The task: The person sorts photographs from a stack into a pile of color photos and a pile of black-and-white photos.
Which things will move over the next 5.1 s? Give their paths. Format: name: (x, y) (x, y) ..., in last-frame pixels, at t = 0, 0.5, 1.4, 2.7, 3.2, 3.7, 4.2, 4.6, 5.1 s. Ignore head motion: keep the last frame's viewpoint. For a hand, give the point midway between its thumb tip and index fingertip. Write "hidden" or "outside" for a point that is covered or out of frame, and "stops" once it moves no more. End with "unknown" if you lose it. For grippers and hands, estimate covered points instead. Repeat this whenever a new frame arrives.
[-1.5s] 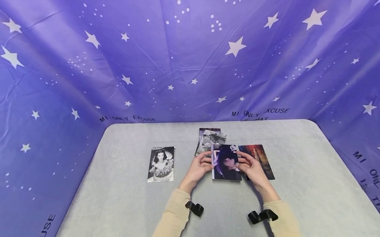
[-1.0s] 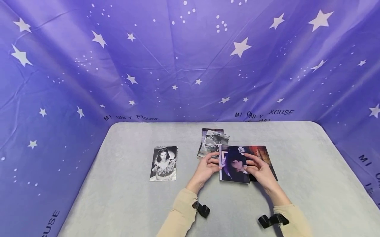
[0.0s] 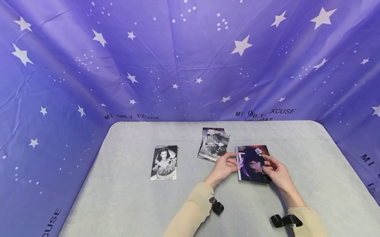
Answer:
purple-toned color portrait photo: (252, 165) (259, 164) (261, 163) stops
left hand: (242, 163) (248, 161) (249, 162) (226, 157) (217, 154) (209, 148) (203, 144) (206, 143) (205, 146)
right hand: (267, 162) (272, 163) (279, 161) (262, 155) (246, 154) (237, 152) (233, 149) stops

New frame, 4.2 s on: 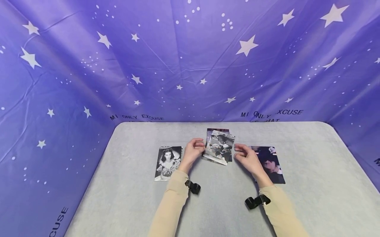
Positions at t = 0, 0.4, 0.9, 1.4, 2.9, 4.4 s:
black-and-white photo of people: (219, 146) (219, 147) (219, 151) (217, 153) (205, 157) (189, 162)
left hand: (207, 145) (210, 144) (209, 148) (207, 152) (195, 155) (179, 160)
right hand: (238, 151) (236, 150) (235, 150) (231, 152) (219, 155) (202, 159)

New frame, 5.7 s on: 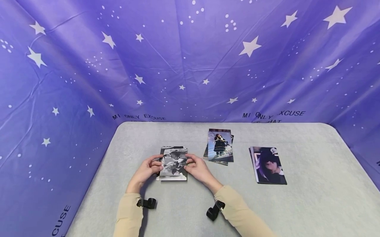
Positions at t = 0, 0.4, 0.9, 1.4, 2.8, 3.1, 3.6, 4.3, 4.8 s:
left hand: (165, 163) (164, 162) (163, 163) (162, 162) (163, 162) (166, 162) (175, 160) (187, 157) (196, 154)
right hand: (187, 163) (185, 162) (185, 163) (185, 163) (196, 162) (203, 161) (212, 158) (228, 153) (235, 151)

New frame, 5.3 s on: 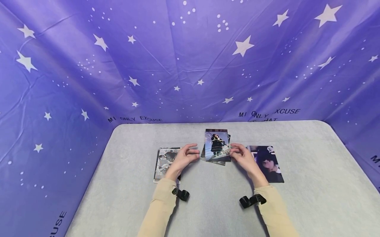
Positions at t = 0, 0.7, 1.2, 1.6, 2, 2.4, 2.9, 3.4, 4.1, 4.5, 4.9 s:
blue color photo of a couple: (217, 145) (216, 145) (215, 150) (217, 152) (217, 155) (220, 156) (224, 157) (227, 157) (238, 161) (247, 163) (254, 165)
left hand: (201, 151) (205, 150) (204, 152) (206, 154) (208, 157) (210, 156) (214, 157) (218, 159) (229, 162) (237, 164) (243, 166)
right hand: (234, 150) (234, 149) (233, 150) (232, 152) (232, 155) (235, 155) (239, 156) (242, 157) (253, 159) (262, 160) (268, 161)

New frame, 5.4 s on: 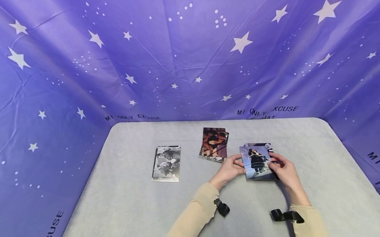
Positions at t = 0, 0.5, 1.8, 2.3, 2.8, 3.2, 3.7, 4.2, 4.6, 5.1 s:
left hand: (248, 165) (250, 164) (248, 165) (237, 164) (223, 161) (211, 157) (201, 147) stops
right hand: (273, 159) (275, 160) (275, 157) (269, 155) (256, 155) (247, 153) (239, 149) (235, 146) stops

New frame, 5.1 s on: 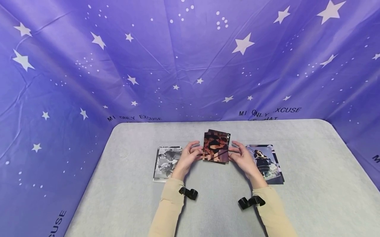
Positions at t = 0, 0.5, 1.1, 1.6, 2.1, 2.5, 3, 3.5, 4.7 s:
red-brown color photo: (216, 147) (218, 152) (220, 158) (221, 160) (225, 158) (229, 157) (236, 158) (243, 158) (261, 166)
left hand: (203, 147) (206, 151) (209, 156) (210, 159) (215, 159) (219, 158) (226, 157) (234, 159) (252, 165)
right hand: (235, 149) (235, 154) (236, 157) (236, 159) (240, 159) (245, 158) (252, 158) (260, 159) (276, 166)

